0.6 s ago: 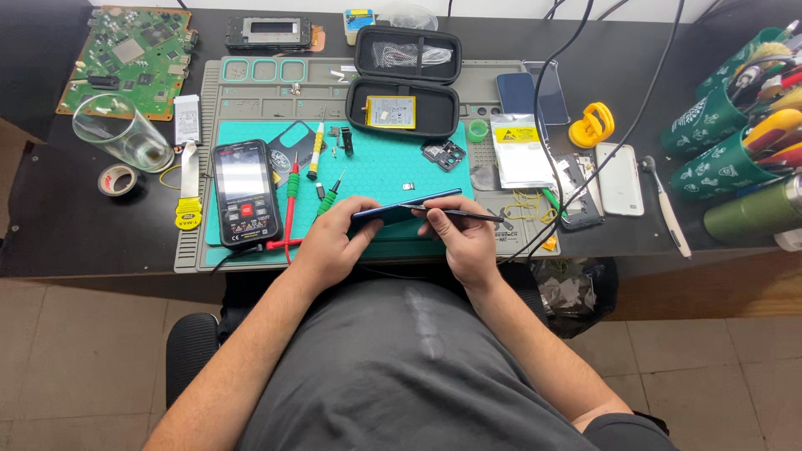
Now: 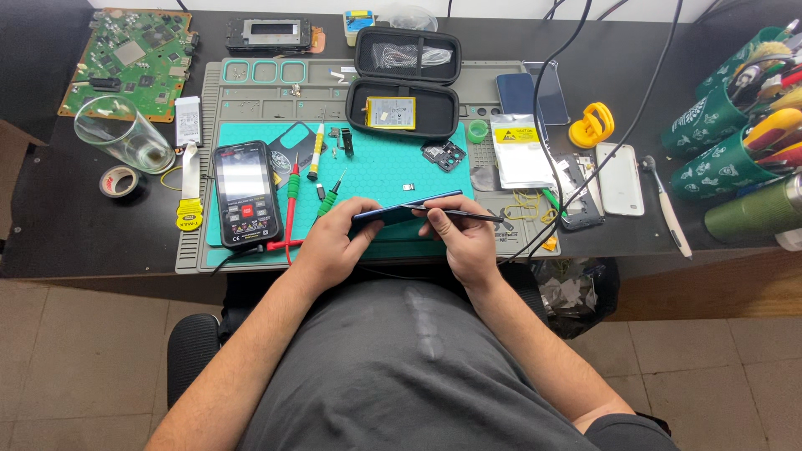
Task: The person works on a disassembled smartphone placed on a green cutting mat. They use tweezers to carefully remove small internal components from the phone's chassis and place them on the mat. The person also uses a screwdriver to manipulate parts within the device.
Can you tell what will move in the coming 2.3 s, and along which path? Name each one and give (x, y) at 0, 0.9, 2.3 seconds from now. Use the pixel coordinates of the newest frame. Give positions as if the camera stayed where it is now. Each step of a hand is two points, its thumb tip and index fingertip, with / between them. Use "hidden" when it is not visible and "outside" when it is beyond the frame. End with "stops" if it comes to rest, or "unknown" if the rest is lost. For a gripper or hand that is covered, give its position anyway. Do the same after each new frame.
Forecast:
right hand: (429, 209)/(424, 204) (430, 208)/(425, 203) (449, 201)/(440, 200)

